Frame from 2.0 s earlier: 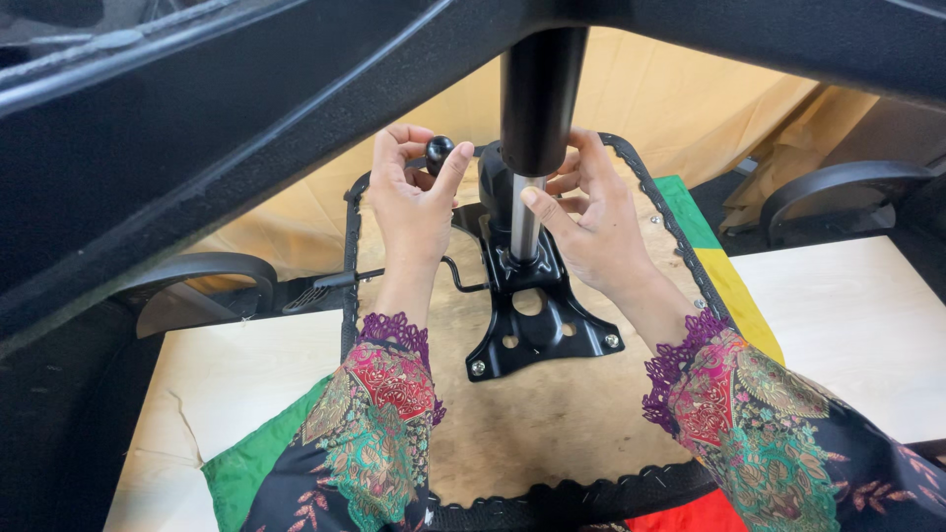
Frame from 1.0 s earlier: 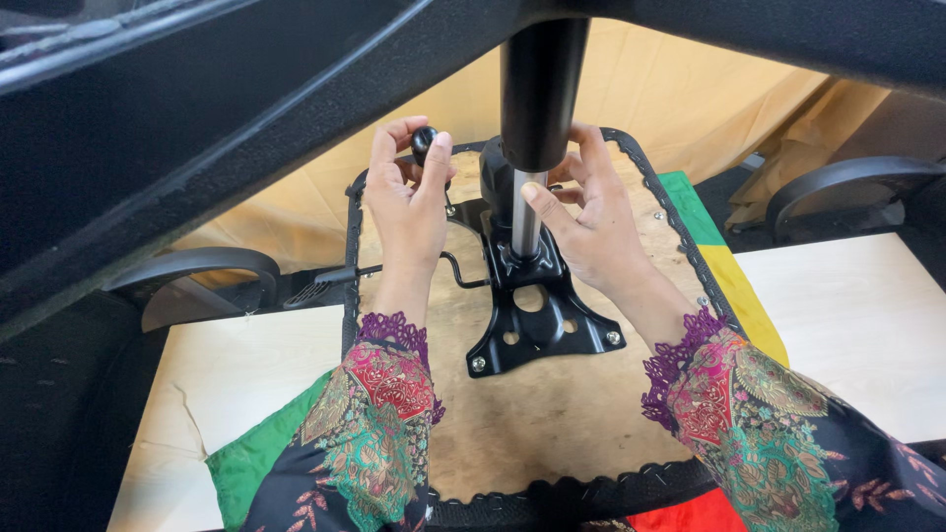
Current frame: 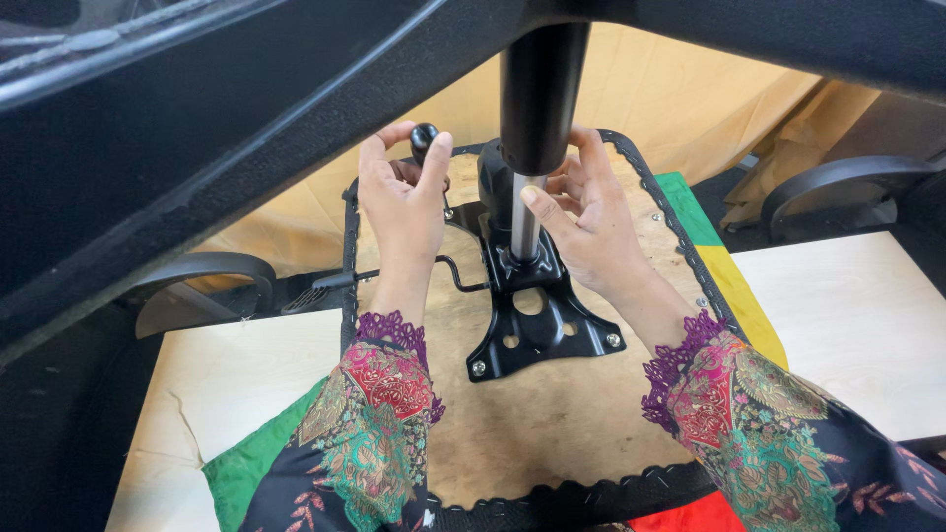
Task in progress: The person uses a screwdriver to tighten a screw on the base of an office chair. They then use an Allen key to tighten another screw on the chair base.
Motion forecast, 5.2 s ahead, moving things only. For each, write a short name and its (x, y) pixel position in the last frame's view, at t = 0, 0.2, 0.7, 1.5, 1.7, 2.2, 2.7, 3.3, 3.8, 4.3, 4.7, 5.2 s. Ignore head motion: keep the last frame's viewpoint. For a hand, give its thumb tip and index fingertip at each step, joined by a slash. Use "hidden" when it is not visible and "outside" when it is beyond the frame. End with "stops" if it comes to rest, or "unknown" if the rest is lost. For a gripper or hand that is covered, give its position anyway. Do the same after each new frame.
left hand: (443, 143)/(417, 133) (454, 140)/(414, 137) (450, 145)/(421, 141) (463, 145)/(421, 144) (439, 144)/(422, 122) (465, 143)/(427, 147) (449, 144)/(425, 141) (431, 151)/(425, 124) (444, 148)/(421, 136) (454, 146)/(422, 145) (434, 143)/(426, 119) (454, 144)/(422, 123)

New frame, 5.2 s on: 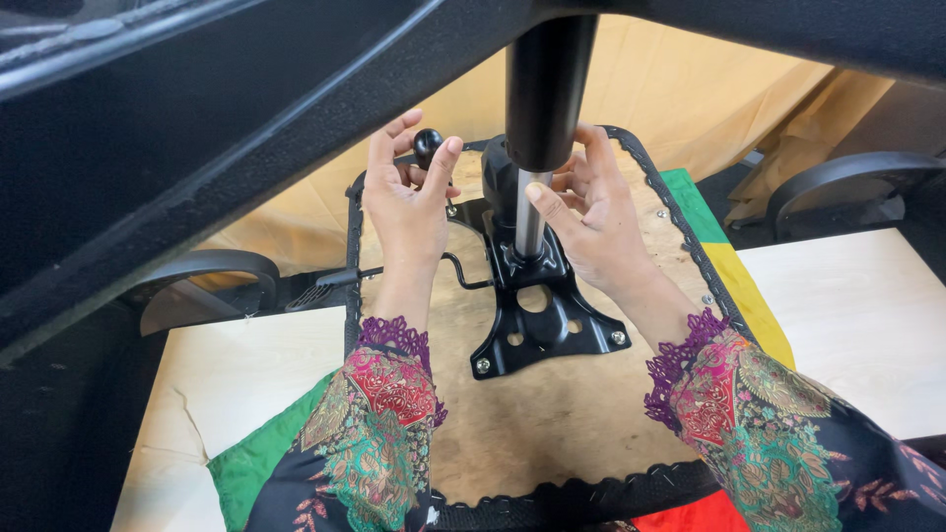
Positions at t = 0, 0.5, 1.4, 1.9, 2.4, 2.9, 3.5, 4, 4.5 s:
left hand: (454, 142)/(422, 122) (461, 146)/(427, 147) (459, 149)/(437, 123) (477, 150)/(437, 149) (468, 149)/(436, 146) (445, 146)/(439, 120) (449, 151)/(436, 122) (471, 148)/(433, 147) (466, 151)/(433, 147)

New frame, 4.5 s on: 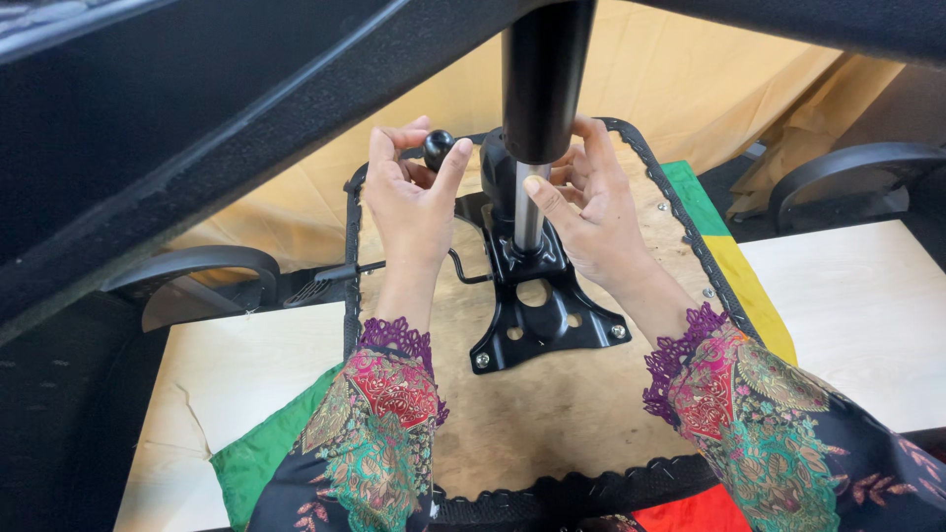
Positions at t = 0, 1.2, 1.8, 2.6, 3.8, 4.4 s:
left hand: (463, 145)/(429, 141) (466, 144)/(440, 134) (446, 147)/(444, 112) (443, 143)/(440, 118) (463, 152)/(425, 133) (476, 161)/(438, 124)
right hand: (528, 184)/(549, 124) (528, 184)/(551, 126) (529, 184)/(550, 126) (527, 183)/(549, 125) (528, 184)/(550, 126) (537, 187)/(579, 121)

